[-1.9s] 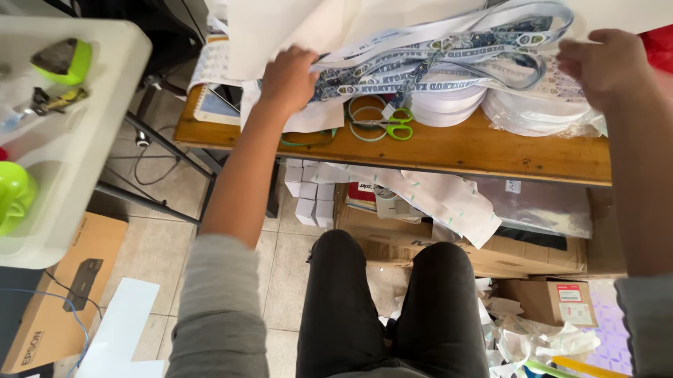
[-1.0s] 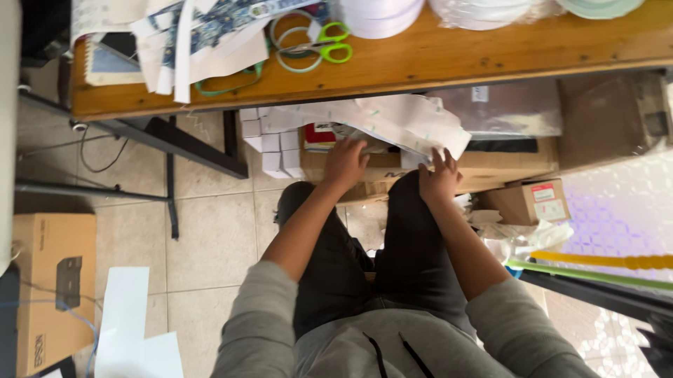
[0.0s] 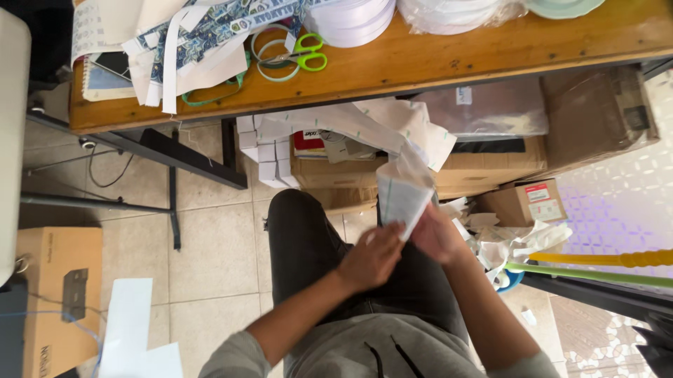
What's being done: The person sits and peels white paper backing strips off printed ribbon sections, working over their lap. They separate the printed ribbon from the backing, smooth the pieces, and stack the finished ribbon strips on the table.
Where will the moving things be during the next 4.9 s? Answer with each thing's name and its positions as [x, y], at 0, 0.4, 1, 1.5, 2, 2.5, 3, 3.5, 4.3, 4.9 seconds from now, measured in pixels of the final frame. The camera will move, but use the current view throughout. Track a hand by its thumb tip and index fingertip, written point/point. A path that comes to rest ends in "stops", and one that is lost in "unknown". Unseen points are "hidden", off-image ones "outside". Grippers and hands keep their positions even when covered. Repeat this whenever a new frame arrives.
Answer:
bundle of blue printed ribbon strips: [403, 197] [492, 193] [554, 344] [453, 278] [409, 213] [343, 237] [391, 220] [411, 225] [398, 237] [415, 235]
torn white backing paper piece: hidden hidden hidden hidden hidden hidden hidden hidden [312, 205] [512, 220]
left hand: [398, 258]/[403, 238] [411, 248]/[403, 207] [436, 299]/[453, 225] [374, 282]/[379, 256] [307, 240]/[311, 236] [312, 258]/[314, 253] [378, 250]/[381, 240] [405, 254]/[407, 249] [295, 196]/[298, 191] [411, 241]/[390, 217]
right hand: [430, 201]/[405, 197] [512, 254]/[574, 184] outside/[634, 367] [516, 272]/[508, 230] [533, 218]/[527, 207] [377, 245]/[357, 236] [399, 250]/[400, 216] [436, 254]/[417, 241] [397, 234]/[409, 210] [523, 214]/[529, 208]

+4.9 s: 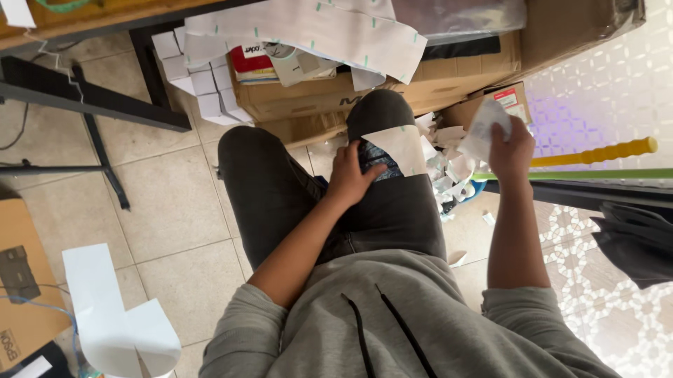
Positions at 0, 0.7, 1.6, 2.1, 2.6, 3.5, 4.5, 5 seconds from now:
bundle of blue printed ribbon strips: [387, 156] [354, 147] [387, 132] [376, 132] [372, 134] [389, 141] [368, 140] [404, 137]
torn white backing paper strip: hidden hidden hidden [358, 133] [314, 126] hidden hidden hidden
crumpled white backing paper piece: hidden hidden hidden hidden hidden [463, 128] [428, 127] [438, 130]
left hand: [383, 164]/[358, 140] [341, 155]/[337, 159] [384, 155]/[384, 154] [339, 116]/[341, 114] [268, 102]/[274, 95] [349, 146]/[341, 147] [418, 149]/[400, 118] [398, 149]/[387, 117]
right hand: [497, 120]/[503, 114] [360, 166]/[375, 138] [392, 173]/[402, 129] [377, 138]/[387, 107] [385, 141]/[392, 121] [493, 111]/[490, 117] [392, 169]/[407, 119] [446, 132]/[441, 117]

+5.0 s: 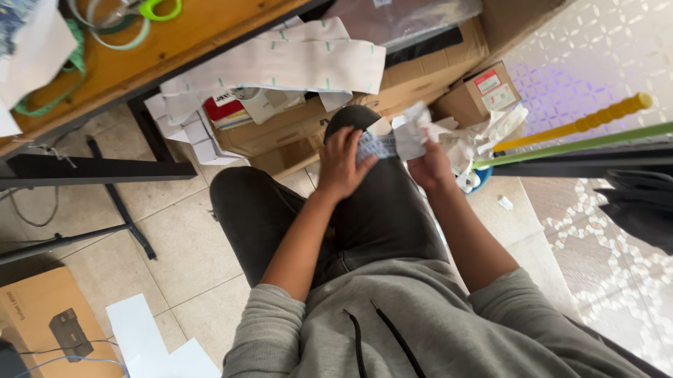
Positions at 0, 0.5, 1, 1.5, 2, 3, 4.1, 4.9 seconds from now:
bundle of blue printed ribbon strips: [379, 146] [386, 155] [366, 163] [330, 177] [354, 169] [354, 162] [349, 166] [343, 165]
crumpled white backing paper piece: [413, 131] [554, 117] hidden hidden hidden hidden hidden hidden
left hand: [375, 159]/[357, 131] [367, 154]/[359, 150] [362, 153]/[364, 149] [291, 179]/[295, 177] [177, 181]/[181, 183] [371, 186]/[365, 160] [285, 167]/[291, 154] [404, 176]/[394, 129]
right hand: [421, 131]/[413, 118] [561, 111]/[550, 119] [391, 159]/[403, 118] [353, 199]/[342, 138] [386, 128]/[355, 118] [366, 139]/[350, 123] [355, 149]/[350, 118] [413, 130]/[403, 131]

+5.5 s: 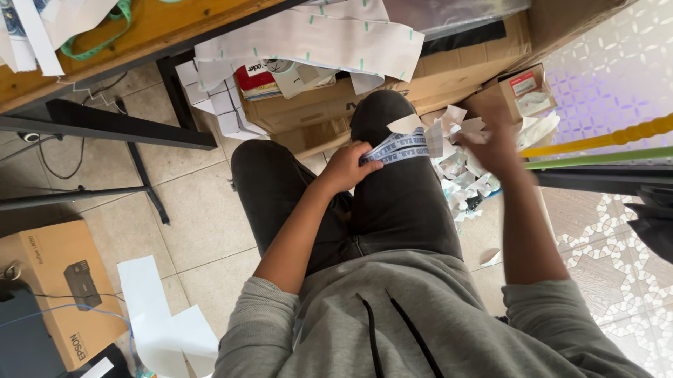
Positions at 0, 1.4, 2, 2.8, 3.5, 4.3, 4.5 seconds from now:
bundle of blue printed ribbon strips: [400, 148] [402, 138] [363, 140] [335, 159] [405, 145] [382, 148] [373, 135]
long white backing paper strip: hidden [454, 122] [504, 137] [533, 75] [560, 110] [508, 112] [508, 112]
left hand: [387, 165]/[376, 155] [390, 143]/[379, 144] [307, 148]/[298, 151] [258, 183]/[254, 185] [376, 145]/[384, 138] [349, 156]/[358, 149] [317, 150]/[320, 145]
right hand: [453, 137]/[473, 99] [469, 100]/[469, 100] [580, 120]/[594, 130] [482, 104]/[490, 105] [547, 113]/[550, 111] [429, 134]/[428, 118] [512, 112]/[516, 109]

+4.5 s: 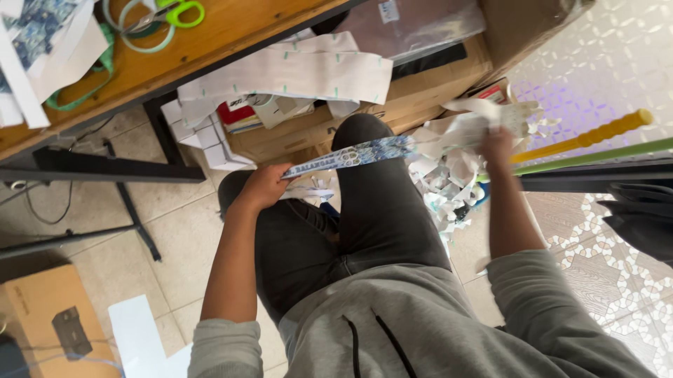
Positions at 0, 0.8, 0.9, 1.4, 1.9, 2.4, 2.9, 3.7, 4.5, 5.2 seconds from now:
bundle of blue printed ribbon strips: [352, 156] [371, 156] [361, 146] [349, 187] [373, 177] [377, 163] [384, 156] [383, 159] [381, 159] [392, 161]
left hand: [300, 175]/[302, 171] [379, 135]/[383, 138] [361, 112]/[367, 116] [285, 109]/[291, 113] [308, 158]/[296, 134] [337, 171]/[339, 168] [272, 160]/[278, 162] [367, 183]/[360, 157] [353, 175]/[363, 174] [390, 199]/[395, 172]
right hand: [482, 124]/[486, 121] [340, 189]/[346, 169] [343, 175]/[341, 170] [362, 222]/[353, 216] [382, 164]/[368, 153] [397, 147]/[386, 131] [426, 130]/[413, 113] [421, 139]/[388, 130] [403, 173]/[393, 141] [421, 140]/[412, 135]

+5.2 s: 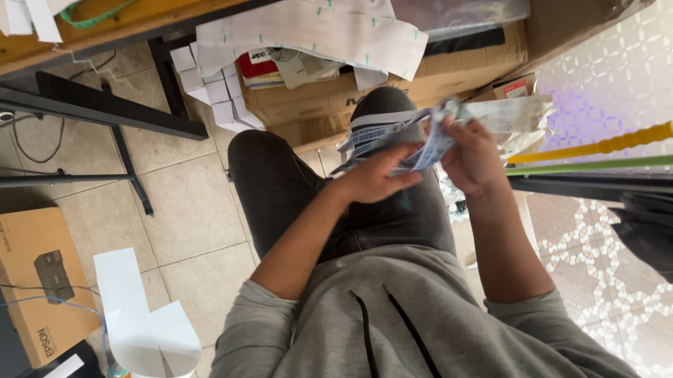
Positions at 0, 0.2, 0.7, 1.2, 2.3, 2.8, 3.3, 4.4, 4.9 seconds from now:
bundle of blue printed ribbon strips: [421, 139] [456, 131] [453, 131] [444, 134] [377, 185] [420, 173] [425, 171] [442, 167] [435, 172]
left hand: [413, 177]/[421, 150] [409, 185]/[414, 188] [338, 187]/[348, 183] [302, 180]/[310, 182] [304, 92]/[308, 80] [442, 119]/[439, 108] [458, 129]/[452, 128] [444, 150]/[462, 115] [450, 138]/[451, 128]
right hand: [454, 120]/[445, 114] [500, 93]/[493, 88] [535, 89]/[526, 88] [527, 103]/[523, 104] [387, 247]/[380, 233] [430, 172]/[461, 133] [453, 140]/[456, 136] [464, 136]/[454, 137] [458, 143]/[445, 142]

